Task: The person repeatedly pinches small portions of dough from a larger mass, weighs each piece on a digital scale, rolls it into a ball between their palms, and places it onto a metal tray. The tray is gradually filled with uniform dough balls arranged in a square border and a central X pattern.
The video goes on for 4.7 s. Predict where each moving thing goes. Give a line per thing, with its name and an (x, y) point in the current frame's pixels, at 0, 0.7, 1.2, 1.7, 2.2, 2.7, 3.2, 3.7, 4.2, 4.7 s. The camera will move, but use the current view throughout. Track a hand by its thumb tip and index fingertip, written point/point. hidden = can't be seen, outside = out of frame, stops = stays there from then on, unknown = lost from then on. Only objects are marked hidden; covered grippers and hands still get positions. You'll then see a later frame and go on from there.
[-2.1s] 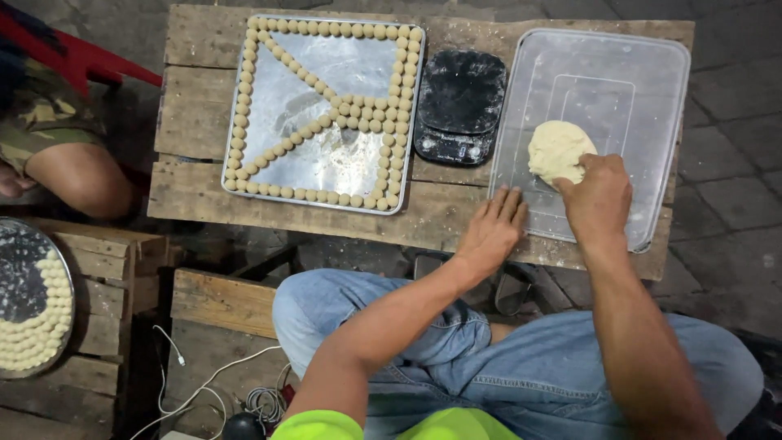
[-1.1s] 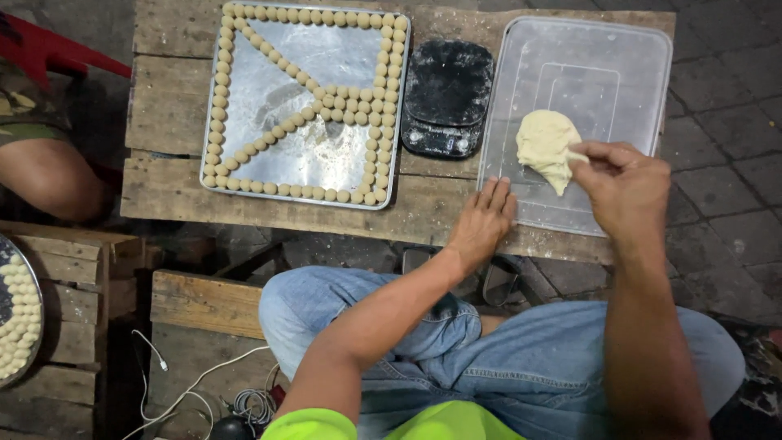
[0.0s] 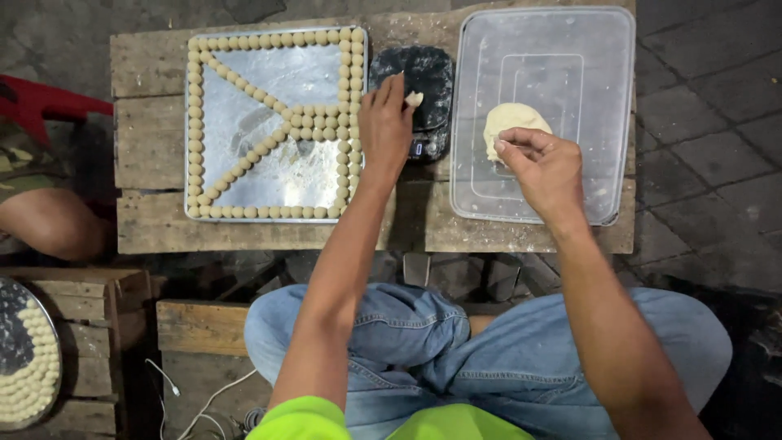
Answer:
small dough piece: (414, 99) (413, 99) (413, 99) (413, 99) (413, 99) (413, 99) (451, 125) (458, 174) (455, 166) (446, 163)
left hand: (408, 107)/(399, 76) (466, 226)/(453, 231) (408, 110)/(396, 98) (496, 161)/(489, 154) (431, 129)/(434, 126) (403, 103)/(408, 97) (451, 130)/(449, 121) (449, 175)/(448, 162) (452, 168)/(460, 167) (449, 166)/(452, 153)
right hand: (498, 144)/(503, 133) (506, 155)/(505, 149) (524, 138)/(522, 132) (527, 152)/(536, 138) (523, 154)/(533, 136) (524, 154)/(535, 136) (481, 154)/(488, 126) (468, 170)/(469, 165) (456, 172)/(462, 160) (449, 174)/(457, 157)

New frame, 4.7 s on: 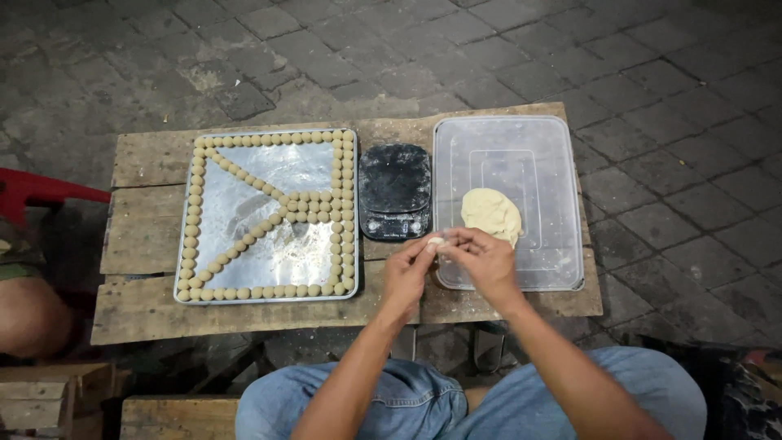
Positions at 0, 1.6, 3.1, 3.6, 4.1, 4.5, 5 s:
small dough piece: (436, 242) hidden hidden hidden hidden (347, 244) (279, 232)
left hand: (440, 245)/(440, 233) (472, 296)/(479, 285) (437, 264)/(465, 266) (466, 287)/(478, 287) (466, 264)/(474, 262) (360, 248)/(353, 233) (280, 237)/(269, 228)
right hand: (439, 251)/(445, 237) (444, 293)/(441, 227) (429, 297)/(422, 243) (404, 328)/(390, 277) (453, 263)/(467, 205) (484, 229)/(486, 191) (479, 224)/(487, 193)

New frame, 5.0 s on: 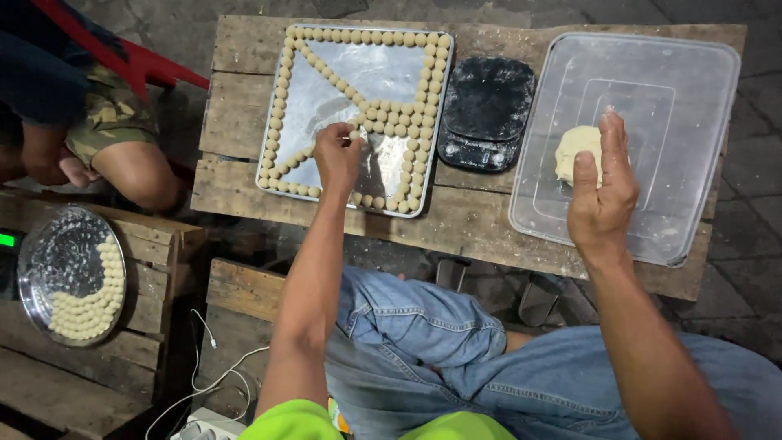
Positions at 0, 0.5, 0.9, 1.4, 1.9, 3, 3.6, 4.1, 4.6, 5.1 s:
small dough piece: (357, 134) (367, 134) (403, 145) (363, 131) (399, 141) stops
left hand: (357, 140)/(348, 129) (369, 138)/(360, 129) (404, 149)/(397, 137) (364, 134)/(356, 127) (400, 142)/(394, 133) (400, 141)/(398, 125) (399, 139)/(398, 124) (527, 217)/(536, 189) (534, 232)/(548, 217) (535, 242)/(544, 222)
right hand: (585, 156)/(607, 120) (575, 157)/(600, 122) (575, 157)/(599, 123) (572, 156)/(598, 123) (568, 156)/(597, 124) (610, 149)/(631, 127) (624, 156)/(640, 139) (601, 190)/(637, 171) (596, 200)/(612, 193) (612, 206)/(616, 193)

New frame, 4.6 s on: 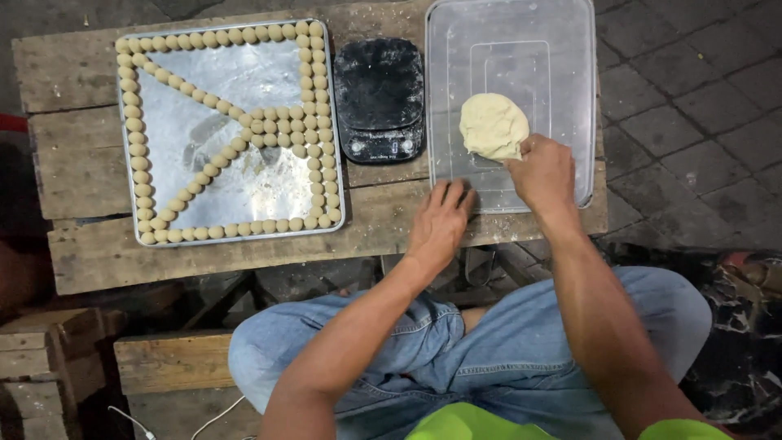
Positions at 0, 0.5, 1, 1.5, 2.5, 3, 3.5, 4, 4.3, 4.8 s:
small dough piece: hidden (529, 162) (488, 153) (449, 153) (385, 95) stops
left hand: (462, 212)/(471, 194) (465, 221)/(469, 200) (474, 188)/(467, 168) (448, 163)/(441, 141) (458, 193)/(460, 175) (478, 203)/(475, 199) (472, 153)/(465, 143) (381, 96)/(377, 92) (356, 95)/(352, 80) (376, 97)/(369, 77)
right hand: (509, 164)/(521, 155) (525, 169)/(525, 155) (493, 153)/(495, 133) (458, 154)/(465, 139) (506, 170)/(521, 156) (524, 151)/(525, 142) (478, 150)/(479, 137) (503, 131)/(504, 116) (513, 123)/(515, 110) (513, 125)/(514, 113)

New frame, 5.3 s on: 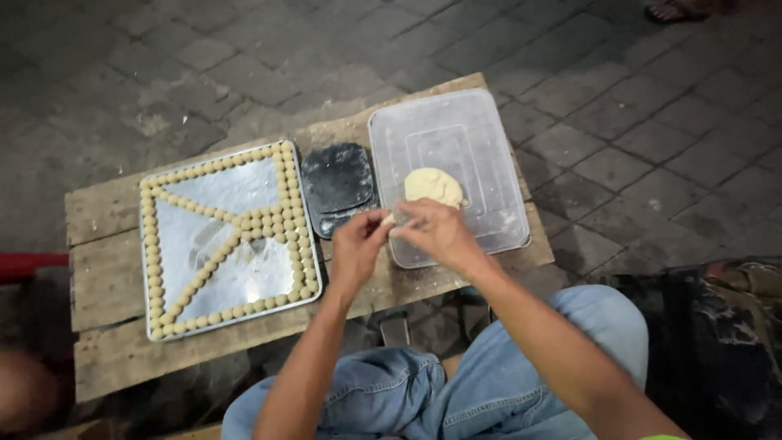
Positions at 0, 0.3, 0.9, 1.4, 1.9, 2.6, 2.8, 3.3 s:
left hand: (390, 224)/(387, 212) (394, 236)/(389, 226) (383, 222)/(391, 221) (372, 215)/(381, 211) (383, 220)/(379, 212) (384, 216)/(391, 214) (374, 213)/(378, 202) (377, 218)/(383, 217)
right hand: (393, 233)/(396, 205) (396, 233)/(395, 220) (394, 222)/(395, 210) (382, 228)/(373, 219) (391, 218)/(392, 207) (389, 221)/(389, 211) (375, 224)/(373, 216) (387, 225)/(389, 212)

